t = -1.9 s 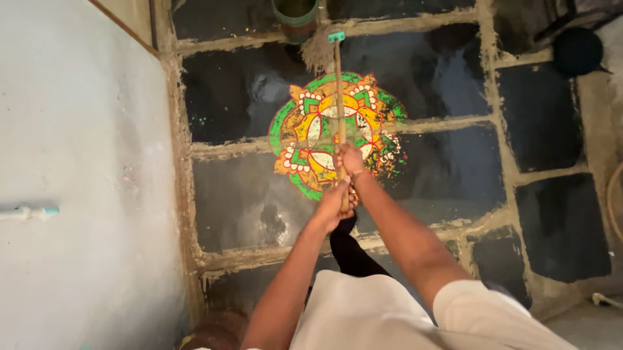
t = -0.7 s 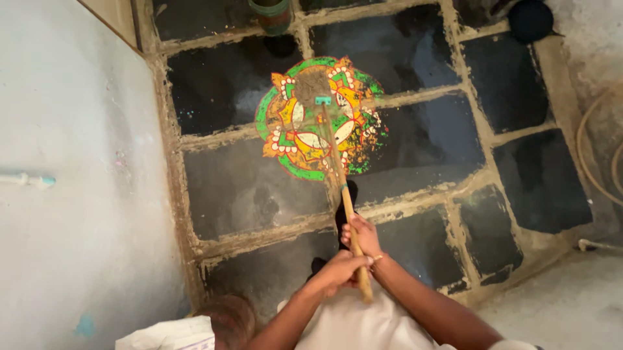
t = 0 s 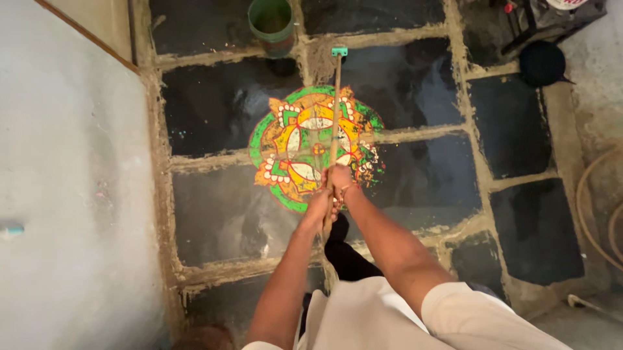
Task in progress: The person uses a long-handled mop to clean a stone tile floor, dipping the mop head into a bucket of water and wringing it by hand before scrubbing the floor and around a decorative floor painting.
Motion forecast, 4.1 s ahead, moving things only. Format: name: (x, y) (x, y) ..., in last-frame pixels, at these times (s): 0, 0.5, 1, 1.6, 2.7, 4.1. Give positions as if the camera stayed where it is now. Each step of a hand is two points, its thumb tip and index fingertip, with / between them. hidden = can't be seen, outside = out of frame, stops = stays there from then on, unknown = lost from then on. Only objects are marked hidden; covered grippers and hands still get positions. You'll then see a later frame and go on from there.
long wooden-handled mop: (335, 131) (327, 170) (328, 195) (350, 119) (343, 180) (359, 193)
left hand: (330, 189)/(335, 198) (307, 283)/(308, 283) (300, 310)/(306, 317) (347, 176)/(350, 184) (312, 286)/(316, 294) (313, 305)/(314, 312)
right hand: (329, 166)/(326, 169) (301, 252)/(296, 260) (299, 268)/(301, 270) (340, 148)/(337, 153) (316, 248)/(319, 240) (318, 264)/(322, 253)

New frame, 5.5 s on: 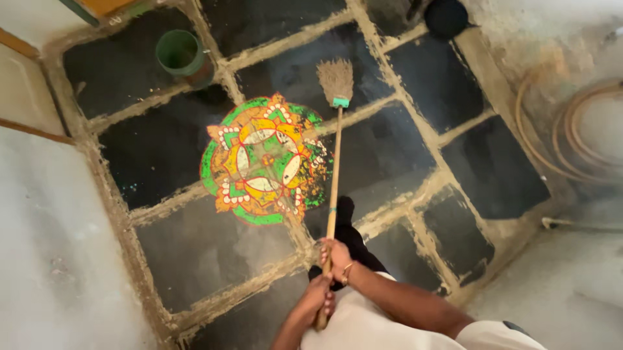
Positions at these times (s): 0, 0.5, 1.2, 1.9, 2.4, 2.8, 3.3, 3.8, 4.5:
long wooden-handled mop: (336, 175) (349, 162) (357, 109) (366, 163) (359, 142) (367, 80) (362, 142) (381, 138) (380, 58)
left hand: (328, 273)/(330, 283) (345, 259)/(351, 266) (367, 162)/(370, 172) (354, 274)/(349, 275) (346, 247)/(345, 239) (370, 125)/(373, 130) (340, 242)/(338, 229) (354, 236)/(353, 226) (373, 108)/(377, 110)
right hand: (325, 240)/(323, 240) (341, 219)/(340, 226) (348, 148)/(351, 153) (343, 229)/(345, 234) (340, 203)/(340, 211) (361, 105)/(359, 116) (338, 201)/(339, 206) (356, 201)/(356, 204) (368, 97)/(369, 106)

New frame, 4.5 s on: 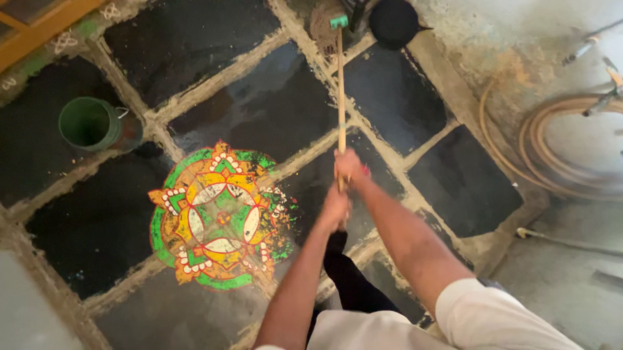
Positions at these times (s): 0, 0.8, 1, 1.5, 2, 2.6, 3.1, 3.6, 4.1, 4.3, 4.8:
long wooden-handled mop: (342, 112) (320, 230) (317, 228) (330, 180) (331, 148) (299, 201) (372, 130) (368, 137) (310, 221) (326, 211) (385, 131)
left hand: (346, 185)/(350, 183) outside/(291, 345) outside/(287, 336) (296, 311)/(296, 293) (316, 227)/(317, 223) (244, 332)/(244, 306) (345, 204)/(345, 195) (327, 232)/(328, 222) outside/(245, 337) (263, 344)/(264, 318) (345, 188)/(345, 186)
right hand: (336, 151)/(339, 161) (295, 308)/(297, 310) (293, 301)/(296, 303) (299, 259)/(304, 264) (315, 185)/(317, 192) (260, 275)/(261, 278) (349, 168)/(348, 175) (335, 193)/(332, 196) (257, 306)/(257, 309) (279, 285)/(280, 290) (350, 165)/(347, 171)

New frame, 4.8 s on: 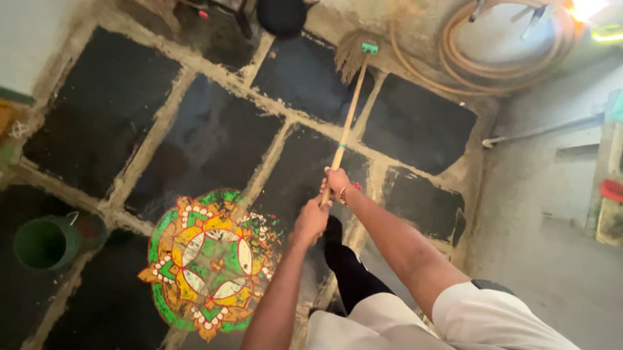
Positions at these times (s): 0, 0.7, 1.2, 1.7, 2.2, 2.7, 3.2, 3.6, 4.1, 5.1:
long wooden-handled mop: (347, 128) (306, 243) (352, 169) (349, 187) (320, 249) (381, 157) (366, 193) (311, 274) outside outside
left hand: (327, 201)/(327, 197) outside (331, 268)/(327, 252) (322, 300)/(320, 288) outside (363, 243)/(358, 233) (343, 303)/(340, 288) outside outside outside
right hand: (327, 167)/(326, 173) (263, 330)/(266, 332) (325, 219)/(325, 231) (316, 244)/(316, 259) (279, 335)/(281, 334) (352, 218)/(352, 210) (338, 249)/(337, 256) outside outside outside

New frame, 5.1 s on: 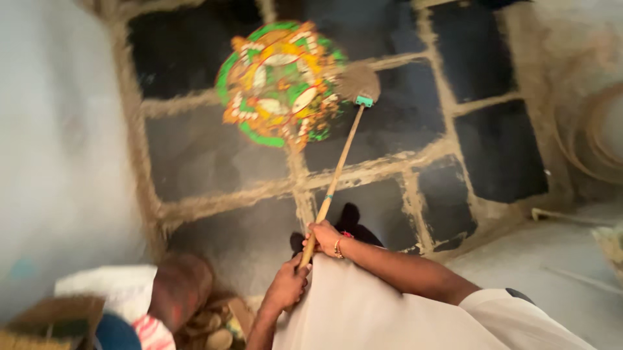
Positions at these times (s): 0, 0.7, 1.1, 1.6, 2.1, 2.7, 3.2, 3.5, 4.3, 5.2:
long wooden-handled mop: (340, 167) (210, 217) (204, 211) (188, 160) (153, 43) outside outside outside outside outside
left hand: (310, 267)/(313, 254) (266, 307)/(257, 293) (273, 277)/(258, 269) (241, 219)/(232, 210) (175, 113)/(177, 103) (129, 27)/(128, 8) outside outside outside outside
right hand: (308, 225)/(310, 228) (238, 272)/(244, 272) (241, 257)/(247, 257) (214, 199)/(221, 203) (172, 90)/(178, 95) outside outside outside outside outside

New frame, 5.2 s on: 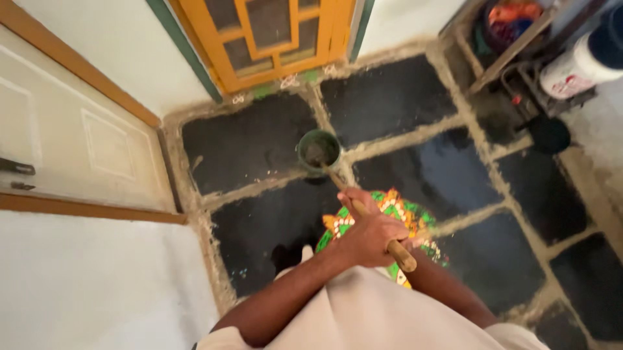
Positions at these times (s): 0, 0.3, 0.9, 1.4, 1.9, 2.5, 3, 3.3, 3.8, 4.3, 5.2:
long wooden-handled mop: (349, 194) (347, 202) (350, 193) (355, 194) (361, 197) (365, 191) (372, 202) (361, 198) (346, 207) (374, 209) (368, 200)
left hand: (408, 249)/(402, 246) (408, 251)/(389, 250) outside/(476, 338) (424, 222)/(404, 225) (421, 229)/(400, 232) (521, 342)/(486, 320) (454, 239)/(430, 241) (412, 224)/(401, 225) (386, 234)/(368, 233) (453, 255)/(417, 255) (441, 232)/(414, 236)
right hand: (351, 214)/(348, 192) (362, 226)/(345, 201) (356, 208)/(363, 218) (347, 200)/(349, 186) (351, 199)/(359, 187) (369, 204)/(382, 218) (359, 198)/(366, 192) (350, 201)/(351, 191) (331, 210)/(335, 201) (363, 204)/(367, 204) (355, 192)/(358, 192)

